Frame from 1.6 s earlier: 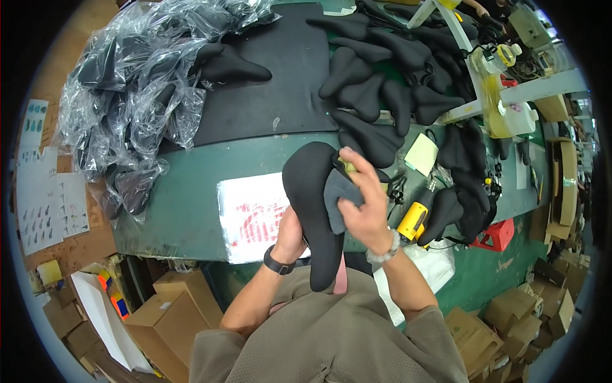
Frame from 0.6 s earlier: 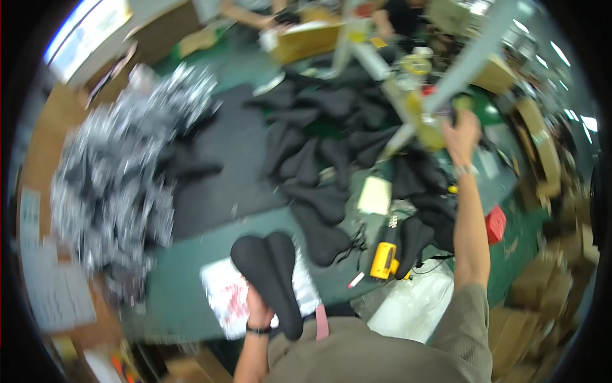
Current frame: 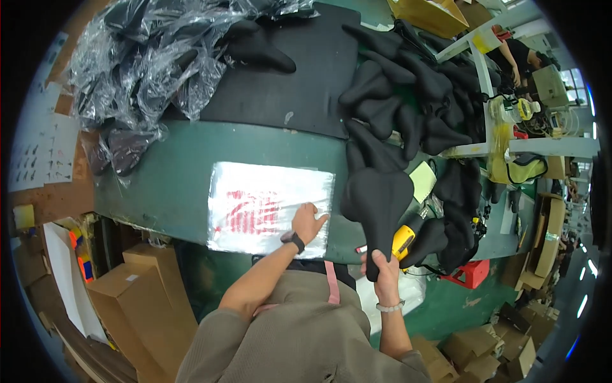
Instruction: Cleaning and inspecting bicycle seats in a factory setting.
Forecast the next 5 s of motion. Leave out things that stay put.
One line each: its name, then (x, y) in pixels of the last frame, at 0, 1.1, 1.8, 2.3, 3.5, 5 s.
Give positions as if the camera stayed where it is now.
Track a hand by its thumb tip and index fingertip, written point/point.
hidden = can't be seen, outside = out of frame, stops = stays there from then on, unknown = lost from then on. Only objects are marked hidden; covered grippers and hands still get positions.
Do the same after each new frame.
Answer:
black bicycle seat: (378, 211) (316, 215) (268, 180) (153, 160) stops
black bicycle seat: (409, 129) (409, 129) (409, 129) (409, 129) (353, 181) (330, 206)
clear plastic bag: hidden (282, 217) (270, 192) (158, 161) stops
left hand: (327, 215)/(316, 210) (270, 201)/(275, 205) (249, 235)/(259, 234) (215, 202)/(216, 202) (295, 216)/(295, 217) (290, 243)/(279, 242)
right hand: (374, 250)/(368, 250) (326, 253)/(341, 231) (277, 227)/(281, 234) (354, 181)/(358, 186) (351, 235)/(350, 215) (331, 249)/(347, 231)

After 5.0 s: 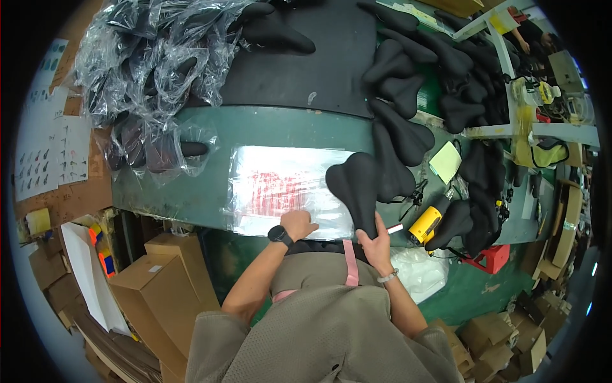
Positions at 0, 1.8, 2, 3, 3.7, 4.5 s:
black bicycle seat: (357, 187) (347, 177) (300, 179) (130, 150) stops
black bicycle seat: (406, 134) (406, 134) (406, 134) (406, 134) (401, 136) (380, 175)
clear plastic bag: (292, 193) (318, 181) (257, 186) (131, 176) stops
left hand: (316, 227)/(305, 226) (325, 247)/(326, 241) (323, 265)/(326, 263) (171, 197)/(174, 195) (330, 199)/(323, 181) (357, 218)/(345, 192)
right hand: (359, 231)/(374, 212) (363, 212)/(354, 207) (334, 210)/(319, 211) (296, 228)/(301, 213) (412, 142)/(411, 146) (406, 194)/(405, 190)

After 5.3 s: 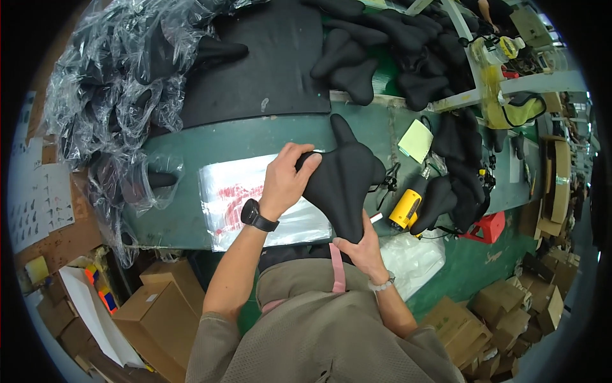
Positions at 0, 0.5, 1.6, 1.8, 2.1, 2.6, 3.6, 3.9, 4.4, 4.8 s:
grey and green cloth: (522, 109) (522, 109) (522, 109) (513, 110) (526, 124) (426, 206) (349, 223) (377, 229) (364, 215) (332, 186)
black bicycle seat: (341, 187) (354, 187) (309, 186) (318, 185) (325, 184) (315, 176) (286, 178) (265, 158) (279, 179) (282, 205)
left hand: (326, 175)/(308, 142) (311, 182)/(303, 185) (277, 178)/(296, 177) (286, 176)/(301, 173) (292, 176)/(307, 171) (290, 180)/(293, 160) (264, 174)/(277, 158) (267, 169)/(249, 141) (265, 175)/(281, 151) (287, 209)/(293, 174)
right hand: (336, 238)/(356, 203) (350, 237)/(369, 209) (513, 129)/(520, 139) (527, 97)/(539, 114) (535, 131)/(536, 129) (486, 194)/(480, 192) (347, 251)/(358, 243) (413, 235)/(417, 208) (375, 217)/(369, 192) (335, 199)/(332, 182)

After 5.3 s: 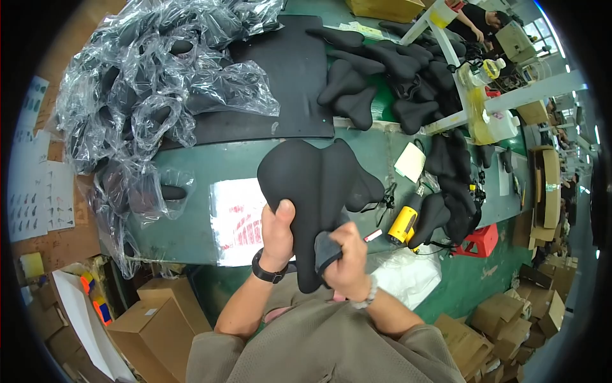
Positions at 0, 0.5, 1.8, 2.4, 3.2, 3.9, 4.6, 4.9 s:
grey and green cloth: (328, 249) (369, 189) (359, 195) (401, 186) (509, 121) (504, 118) stops
black bicycle seat: (308, 196) (276, 193) (314, 196) (333, 215) (308, 212) (386, 205) (324, 203) (300, 224)
left hand: (281, 199)/(300, 186) (249, 191)/(270, 177) (316, 199)/(312, 186) (337, 221)/(331, 204) (325, 211)/(308, 197) (312, 222)/(303, 222) (302, 219)/(303, 222) (286, 210)/(285, 212)
right hand: (337, 240)/(332, 227) (400, 182)/(380, 168) (338, 199)/(346, 191) (410, 182)/(409, 176) (490, 135)/(494, 128) (389, 237)/(384, 241) (339, 250)/(352, 222) (328, 257)/(325, 227)

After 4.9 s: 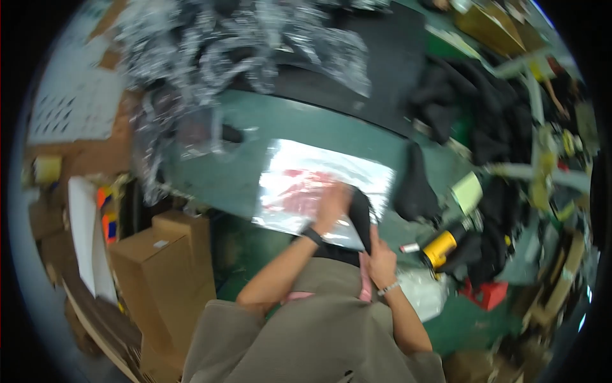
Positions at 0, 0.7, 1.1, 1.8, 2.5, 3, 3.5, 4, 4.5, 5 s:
grey and green cloth: (564, 199) (564, 199) (564, 199) (564, 199) (564, 199) (564, 199) (564, 199) (564, 199) (567, 215) (470, 268)
black bicycle seat: (358, 213) (304, 175) (248, 198) (176, 129) stops
black bicycle seat: (436, 120) (436, 120) (436, 120) (436, 120) (435, 116) (405, 165) (367, 199) stops
clear plastic bag: (323, 193) (300, 183) (239, 201) (172, 146) stops
left hand: (347, 193)/(345, 195) (303, 258)/(305, 254) (257, 216)/(268, 214) (339, 235)/(336, 229) (428, 113)/(421, 116) (379, 178)/(385, 176) (351, 215)/(355, 215) (372, 232)/(370, 233) (441, 247)/(436, 237) (460, 254)/(456, 256)
right hand: (365, 254)/(376, 224) (353, 198)/(327, 205) (270, 245)/(274, 240) (384, 234)/(381, 232) (409, 254)/(405, 251) (415, 248)/(410, 243) (397, 252)/(395, 249) (542, 223)/(554, 231) (554, 230)/(561, 227) (471, 279)/(472, 265)

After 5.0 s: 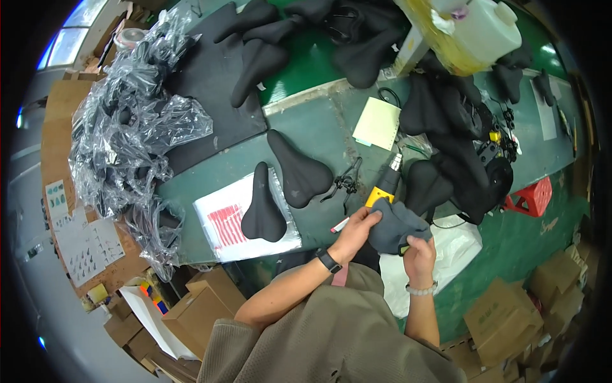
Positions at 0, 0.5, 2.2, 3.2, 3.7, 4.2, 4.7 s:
grey and green cloth: (398, 227) (481, 160) (492, 17) (301, 246) (289, 221) (264, 167) (266, 180)
black bicycle seat: (262, 211) (262, 211) (262, 211) (262, 211) (266, 209) (276, 214) (273, 208)
white plastic bottle: (486, 34) (486, 34) (465, 17) (467, 34) (467, 34) hidden hidden
left hand: (378, 214)/(382, 214) (416, 112)/(394, 74) (482, 44)/(460, 4) (296, 260)/(291, 240) (259, 211)/(246, 201) (265, 202)/(257, 194) (263, 202)/(255, 195)
right hand: (408, 240)/(409, 217) (488, 189)/(494, 162) (489, 42)/(495, 21) (320, 252)/(320, 229) (287, 224)/(296, 215) (264, 184)/(260, 170) (269, 196)/(265, 182)

